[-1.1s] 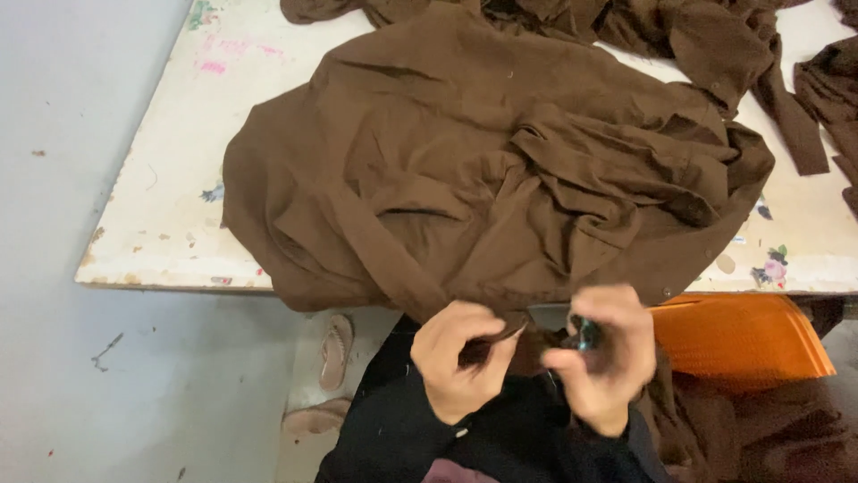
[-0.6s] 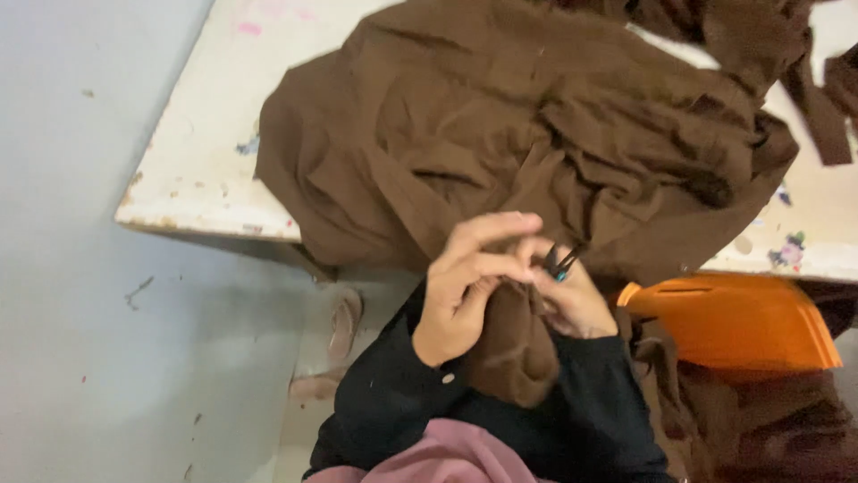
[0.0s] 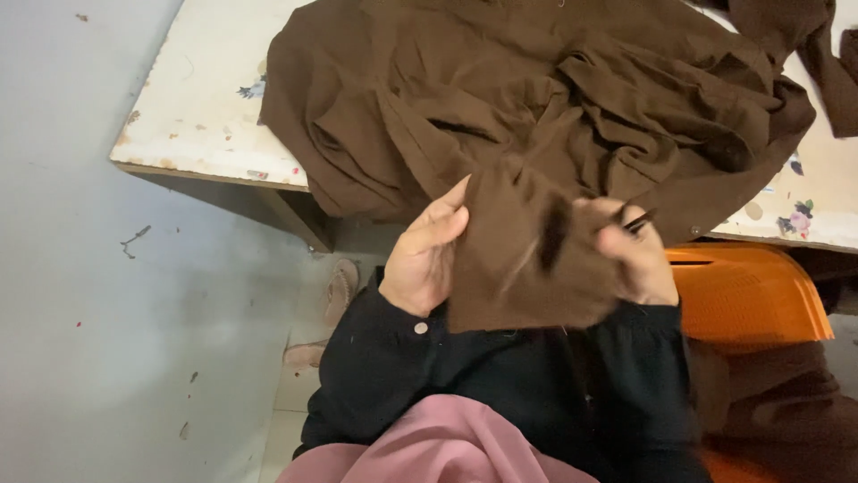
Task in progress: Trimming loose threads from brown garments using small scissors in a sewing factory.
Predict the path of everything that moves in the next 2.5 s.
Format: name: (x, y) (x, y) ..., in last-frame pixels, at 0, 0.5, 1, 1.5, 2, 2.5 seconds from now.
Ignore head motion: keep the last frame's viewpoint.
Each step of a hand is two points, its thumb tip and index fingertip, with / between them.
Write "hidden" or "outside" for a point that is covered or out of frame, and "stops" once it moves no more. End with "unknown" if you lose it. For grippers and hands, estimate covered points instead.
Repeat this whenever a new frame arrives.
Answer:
brown button-up shirt: (523, 127) (548, 115) (538, 91) (529, 87) (536, 69) (535, 64)
small black thread snips with teal end: (631, 224) (628, 295) (634, 162) (594, 223) (591, 179) (602, 165)
left hand: (474, 211)/(498, 178) (510, 271)/(518, 175) (508, 108)/(485, 78) (499, 172)/(508, 178) (532, 160)/(527, 183) (526, 150)/(523, 151)
right hand: (594, 239)/(593, 235) (587, 204)/(606, 186) (610, 125)/(617, 115) (591, 182)/(580, 183) (580, 144)/(575, 145) (587, 135)/(575, 142)

